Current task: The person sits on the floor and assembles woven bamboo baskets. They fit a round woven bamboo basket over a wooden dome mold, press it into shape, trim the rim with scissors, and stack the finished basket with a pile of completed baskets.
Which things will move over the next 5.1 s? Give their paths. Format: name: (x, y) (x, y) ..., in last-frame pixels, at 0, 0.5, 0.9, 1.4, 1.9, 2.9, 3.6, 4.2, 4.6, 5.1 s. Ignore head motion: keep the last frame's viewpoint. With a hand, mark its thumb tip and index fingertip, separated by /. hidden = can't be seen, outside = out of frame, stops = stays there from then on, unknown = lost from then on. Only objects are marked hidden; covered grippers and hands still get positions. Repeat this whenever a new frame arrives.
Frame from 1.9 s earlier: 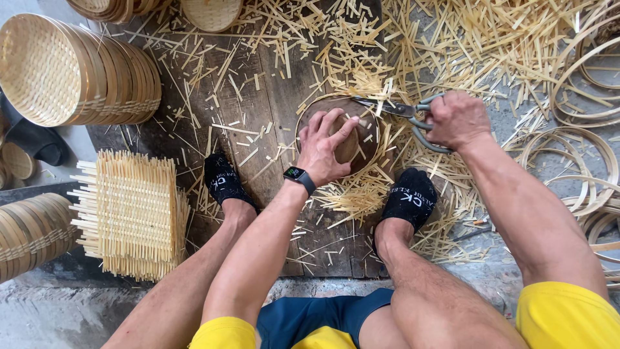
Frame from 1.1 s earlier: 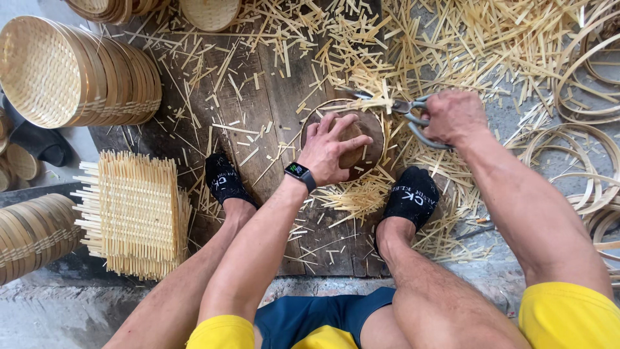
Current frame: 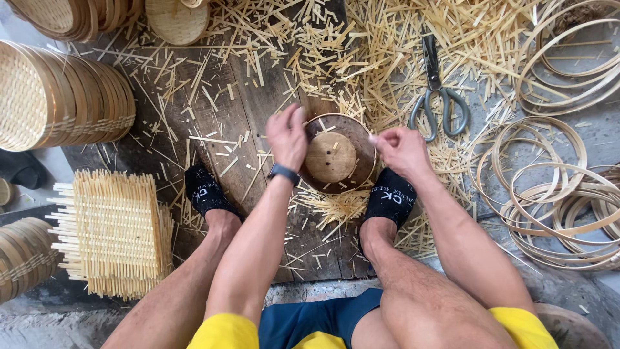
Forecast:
round wooden mold: (335, 153) (335, 155) (333, 141) (339, 139) (382, 155) (333, 135) (349, 141) (325, 132) (326, 131) (321, 120)
round woven bamboo basket: (335, 153) (335, 155) (333, 141) (328, 132) (295, 136) (2, 55) outside outside outside (1, 93)
woven bamboo mat (basket body): (108, 231) (108, 231) (108, 231) (108, 231) (108, 231) (108, 231) (108, 231) (108, 231) (108, 231) (87, 224)
left hand: (301, 107)/(295, 103) (301, 149)/(297, 149) (325, 174)/(326, 173) (310, 165)/(305, 144) (256, 105)/(260, 138) (41, 83)/(54, 77) (41, 109)/(50, 102) (41, 104)/(48, 93) (41, 110)/(48, 102) (161, 200)/(144, 202)
right hand: (368, 140)/(376, 139) (370, 145)/(373, 148) (364, 156)/(365, 159) (351, 154)/(354, 130) (412, 156)/(386, 141) (375, 129)/(350, 133) (377, 144)/(376, 145) (354, 147)/(348, 151) (354, 147)/(348, 150) (344, 146)/(340, 154)

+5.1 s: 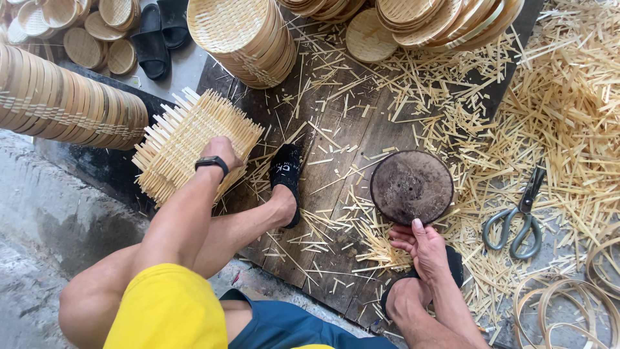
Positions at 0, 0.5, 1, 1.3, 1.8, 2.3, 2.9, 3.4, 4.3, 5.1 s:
woven bamboo mat (basket body): (197, 145) (238, 125) (424, 194) (420, 198) (413, 206) stops
thin bamboo hoop: hidden hidden hidden outside outside outside (550, 298) (489, 267) (449, 329) (433, 251)
left hand: (242, 163)/(228, 156) (254, 125)/(253, 125) (401, 231)/(412, 207) (369, 183)/(363, 174) (356, 187)/(346, 167) (323, 155)/(308, 136) (497, 210)/(511, 231) (423, 182)/(405, 213) (469, 188)/(429, 243) (424, 175)/(399, 188)
right hand: (417, 220)/(406, 223) (454, 229)/(438, 228) (441, 222)/(448, 210) (441, 219)/(451, 212) (471, 237)/(485, 234) outside outside (618, 243)/(587, 278) (453, 265)/(454, 259) (527, 228)/(532, 273)

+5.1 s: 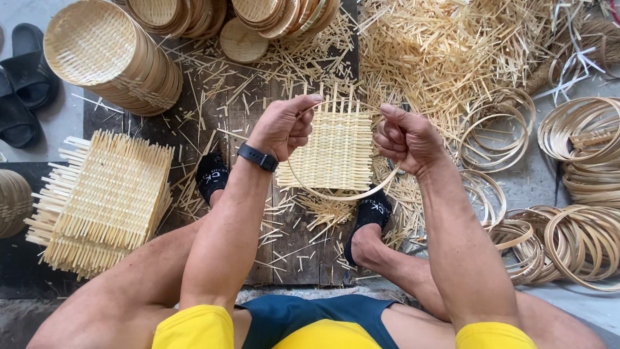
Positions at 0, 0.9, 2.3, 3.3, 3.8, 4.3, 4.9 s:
thin bamboo hoop: (344, 150) (323, 150) (323, 152) (324, 144) (324, 148) hidden hidden
left hand: (314, 96)/(303, 114) (292, 144)/(287, 138) (290, 143)/(287, 140) (328, 111)/(324, 114) (334, 125)/(327, 112) (322, 186)/(337, 182) (349, 157)/(337, 122)
right hand: (387, 104)/(402, 132) (356, 149)/(358, 143) (350, 149)/(360, 143) (331, 111)/(329, 112) (398, 83)/(386, 89) (416, 166)/(418, 164) (403, 163)/(410, 157)

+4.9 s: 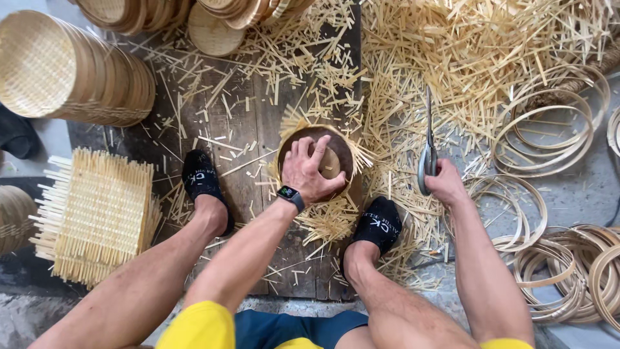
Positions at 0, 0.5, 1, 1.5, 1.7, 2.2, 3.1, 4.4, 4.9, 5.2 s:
large metal scissors: (428, 150) (380, 165) (368, 152) (369, 152) (380, 150) (371, 151) (366, 149) (359, 150) (362, 149) (367, 153)
left hand: (343, 177)/(327, 136) (339, 189)/(326, 138) (340, 183)/(318, 139) (324, 196)/(329, 147) (332, 191)/(330, 148) (334, 188)/(330, 147) (330, 190)/(328, 144) (331, 187)/(324, 139) (317, 193)/(335, 153) (309, 200)/(337, 166)
right hand: (416, 174)/(426, 165) (382, 185)/(401, 167) (376, 165)/(397, 154) (382, 157)/(395, 153) (383, 162)/(406, 154) (382, 164)/(402, 151) (380, 170)/(398, 151) (375, 163)/(393, 152) (379, 151)/(392, 156) (372, 169)/(396, 152)

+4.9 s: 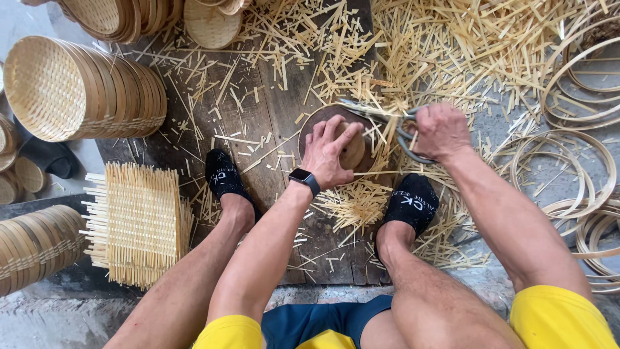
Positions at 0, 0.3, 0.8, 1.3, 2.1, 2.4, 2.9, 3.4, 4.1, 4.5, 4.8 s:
large metal scissors: (390, 117) (397, 121) (457, 96) (459, 91) stops
round wooden mold: (337, 143) (338, 145) (343, 145) (354, 156) (351, 152) (352, 154) (356, 145) (357, 141) (381, 139) (431, 143) (384, 134)
woven bamboo mat (basket body): (337, 143) (338, 145) (343, 145) (355, 154) (352, 153) (353, 154) (356, 146) (344, 140) (328, 125) (310, 116) (298, 77)
left hand: (346, 173)/(360, 126) (339, 181)/(365, 140) (359, 168)/(349, 122) (351, 112)/(344, 109) (320, 142)/(312, 136) (320, 145)/(313, 143) (337, 172)/(338, 167) (328, 153)/(322, 129) (287, 96)/(298, 121) (354, 122)/(337, 110) (300, 123)/(310, 108)
right hand: (410, 118)/(426, 120) (405, 139)/(431, 115) (449, 119)/(486, 105) (380, 140)/(385, 137) (429, 107)/(431, 105) (388, 153)/(389, 155) (383, 164)/(382, 167) (362, 163)/(393, 129) (405, 132)/(384, 127) (464, 153)/(431, 132) (398, 155)/(394, 131)

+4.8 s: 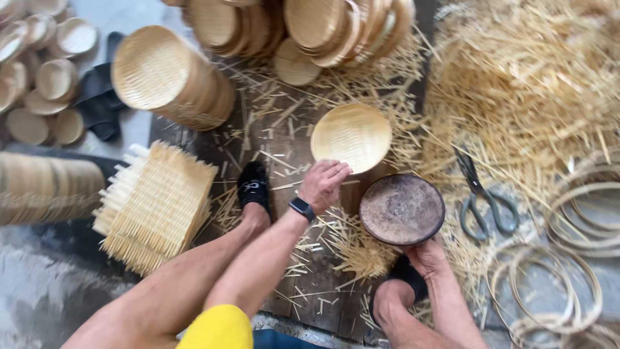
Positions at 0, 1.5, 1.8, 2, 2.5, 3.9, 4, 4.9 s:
round wooden mold: (402, 208) (382, 173) (379, 172) (379, 173) (377, 175) hidden hidden hidden
woven bamboo mat (basket body): (351, 139) (144, 66) (144, 66) (144, 66) (144, 66) (144, 66) (144, 66) hidden
square woven bamboo mat: (155, 206) (138, 194) (136, 194) (137, 196) (140, 199) (370, 196) (369, 198) (368, 210)
thin bamboo hoop: hidden hidden hidden hidden hidden (555, 302) (555, 302) (582, 314)
left hand: (335, 175)/(349, 165) (171, 184)/(156, 176) (194, 210)/(172, 198) (198, 207)/(171, 188) (196, 211)/(176, 198) (334, 191)/(327, 182) (331, 194)/(326, 186) (290, 171)/(264, 153)
right hand: (411, 231)/(410, 209) (398, 200)/(389, 205) (395, 203)/(386, 210) (399, 205)/(389, 211) (402, 214)/(391, 216) (399, 212)/(405, 204) (397, 213)/(403, 205) (537, 313)/(534, 310)

